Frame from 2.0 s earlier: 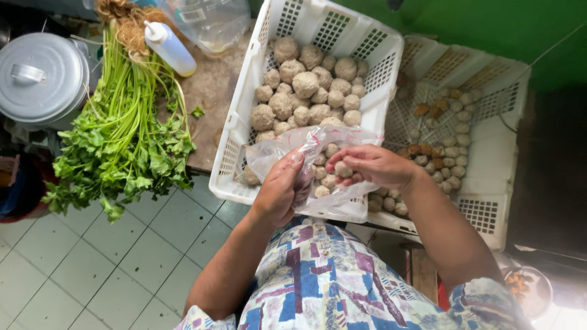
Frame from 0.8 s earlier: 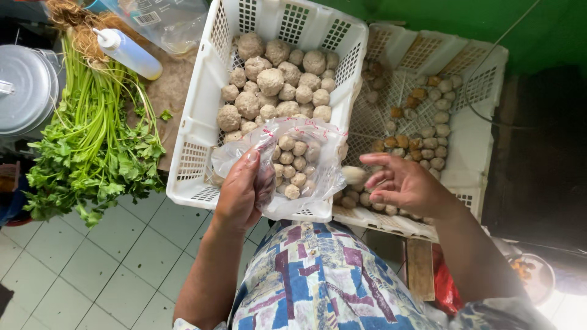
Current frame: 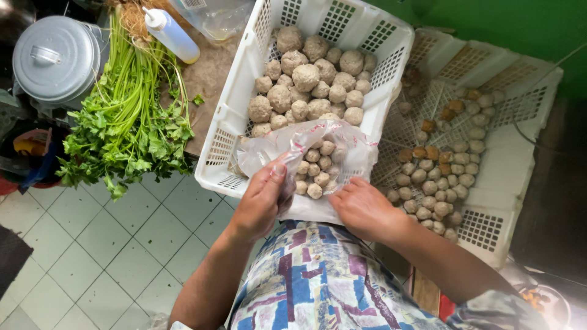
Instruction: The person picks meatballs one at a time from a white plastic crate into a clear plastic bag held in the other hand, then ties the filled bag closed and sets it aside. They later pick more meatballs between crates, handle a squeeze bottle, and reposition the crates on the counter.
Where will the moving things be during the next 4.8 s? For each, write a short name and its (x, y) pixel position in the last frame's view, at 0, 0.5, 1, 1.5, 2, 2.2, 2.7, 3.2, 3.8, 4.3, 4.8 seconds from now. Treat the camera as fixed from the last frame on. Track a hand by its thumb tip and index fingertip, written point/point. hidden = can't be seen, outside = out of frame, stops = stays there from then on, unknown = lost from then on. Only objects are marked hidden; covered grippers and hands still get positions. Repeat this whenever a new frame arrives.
left hand: (283, 168)/(301, 153) (276, 179)/(294, 164) (277, 168)/(293, 154) (281, 159)/(299, 150) (281, 158)/(300, 152) (280, 159)/(300, 151) (264, 153)/(283, 141) (259, 150)/(280, 140) (254, 149)/(274, 136) (251, 151)/(270, 137) (253, 151)/(274, 137)
right hand: (343, 208)/(340, 204) (337, 203)/(314, 194) (324, 196)/(303, 178) (325, 194)/(306, 176) (325, 193)/(306, 175) (325, 190)/(306, 174) (319, 183)/(294, 170) (315, 177)/(288, 163) (291, 151)/(295, 154) (278, 163)/(283, 155) (272, 169)/(277, 155)

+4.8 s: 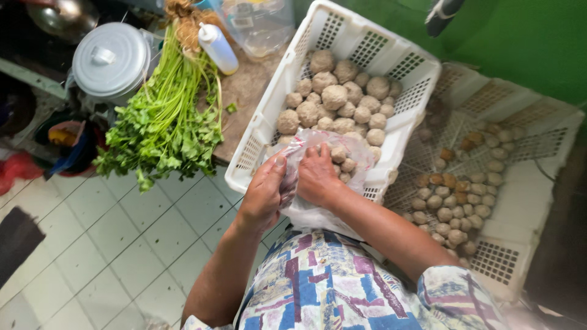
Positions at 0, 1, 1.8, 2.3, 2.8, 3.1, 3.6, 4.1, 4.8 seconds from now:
clear plastic bag: (326, 182) (328, 186) (325, 187) (330, 190) (326, 179) (314, 167) (374, 149) (432, 186) (468, 165)
left hand: (282, 158)/(302, 148) (282, 163)/(304, 153) (283, 182)/(305, 174) (289, 182)/(311, 181) (298, 174)/(321, 175) (327, 184)/(341, 182) (333, 166)/(338, 149) (424, 192)/(452, 177) (432, 141)/(439, 132)
right hand: (292, 180)/(298, 167) (337, 175)/(324, 162) (368, 216)/(361, 169) (359, 217)/(364, 198) (332, 201)/(351, 168) (325, 193)/(323, 161) (423, 147)/(401, 127) (435, 190)/(453, 163) (529, 168)/(530, 152)

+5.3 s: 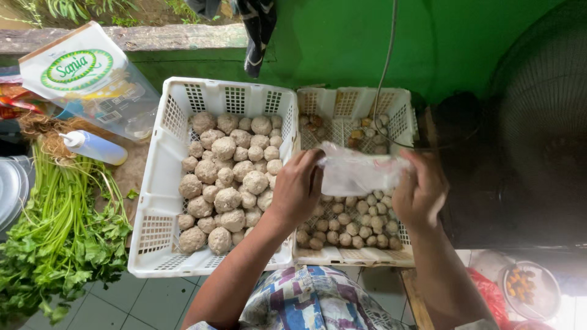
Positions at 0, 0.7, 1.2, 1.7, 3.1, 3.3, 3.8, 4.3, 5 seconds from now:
clear plastic bag: (360, 172) (318, 187) (313, 183) (152, 222) (240, 223) (240, 224) (235, 221) stops
small grey meatball: hidden hidden hidden hidden hidden hidden (246, 205) (247, 226) (247, 228)
left hand: (321, 166)/(324, 151) (338, 184)/(343, 159) (273, 193)/(238, 150) (212, 208)/(199, 209) (223, 237)/(216, 208) (228, 240)/(221, 209) (213, 235)/(213, 204) (207, 227)/(220, 205) (201, 224)/(218, 204)
right hand: (405, 158)/(400, 146) (354, 181)/(350, 168) (325, 175)/(318, 164) (278, 189)/(282, 172) (320, 192)/(316, 181) (327, 186)/(324, 179) (265, 216)/(259, 201) (342, 200)/(336, 191) (260, 241)/(255, 217)

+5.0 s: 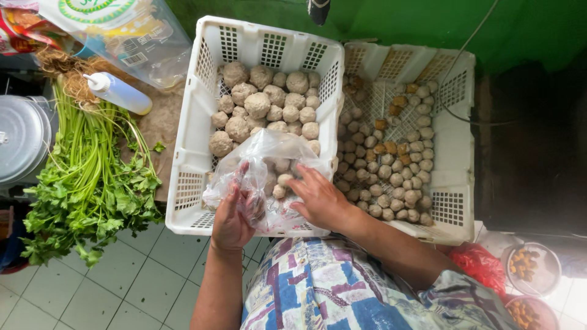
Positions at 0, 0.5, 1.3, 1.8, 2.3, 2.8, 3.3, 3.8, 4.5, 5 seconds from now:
clear plastic bag: (271, 182) (270, 175) (286, 176) (276, 177) (273, 181) (272, 181) (272, 183) (273, 183) (271, 182) (264, 183)
small grey meatball: hidden hidden hidden hidden hidden (337, 176) (296, 166) (294, 166) (293, 164) (289, 164)
left hand: (235, 185)/(249, 165) (247, 178)/(258, 158) (270, 170)/(282, 172) (245, 180)/(263, 166) (234, 183)/(254, 167) (236, 182)/(259, 165) (228, 186)/(251, 166) stops
right hand: (290, 205)/(286, 181) (291, 208)/(283, 188) (326, 186)/(323, 163) (377, 146)/(379, 135) (373, 149)/(374, 139) (333, 175)/(326, 164) (362, 129)/(366, 123) (365, 129)/(367, 122) (357, 144)/(351, 132) (312, 187)/(303, 169)

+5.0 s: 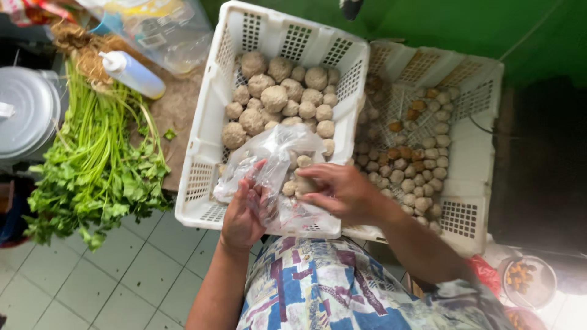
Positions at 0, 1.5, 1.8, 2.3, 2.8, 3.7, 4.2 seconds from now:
left hand: (239, 180)/(265, 162) (230, 187)/(253, 168) (233, 185)/(257, 165) (237, 184)/(263, 165) (234, 182)/(264, 162) (229, 182)/(256, 167) (230, 186)/(259, 166)
right hand: (326, 188)/(318, 168) (376, 119)/(370, 115) (381, 140)/(382, 141) (368, 124)/(366, 127) (364, 119)/(363, 109) (359, 133)/(361, 127) (367, 146)/(369, 136)

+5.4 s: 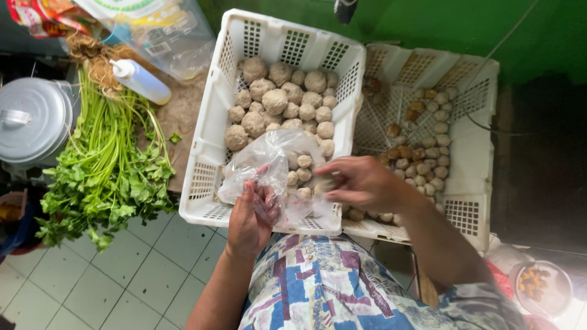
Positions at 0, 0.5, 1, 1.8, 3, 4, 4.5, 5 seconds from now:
left hand: (243, 183)/(267, 167) (233, 185)/(255, 168) (235, 188)/(255, 169) (233, 189)/(258, 171) (226, 193)/(248, 174) (229, 193)/(248, 172) (229, 196)/(251, 172) (234, 194)/(254, 177)
right hand: (341, 185)/(331, 165) (367, 159)/(361, 152) (343, 154)/(338, 142) (343, 175)/(337, 157) (360, 170)/(359, 165) (373, 161)/(374, 159) (349, 163)/(348, 155) (357, 181)/(351, 169)

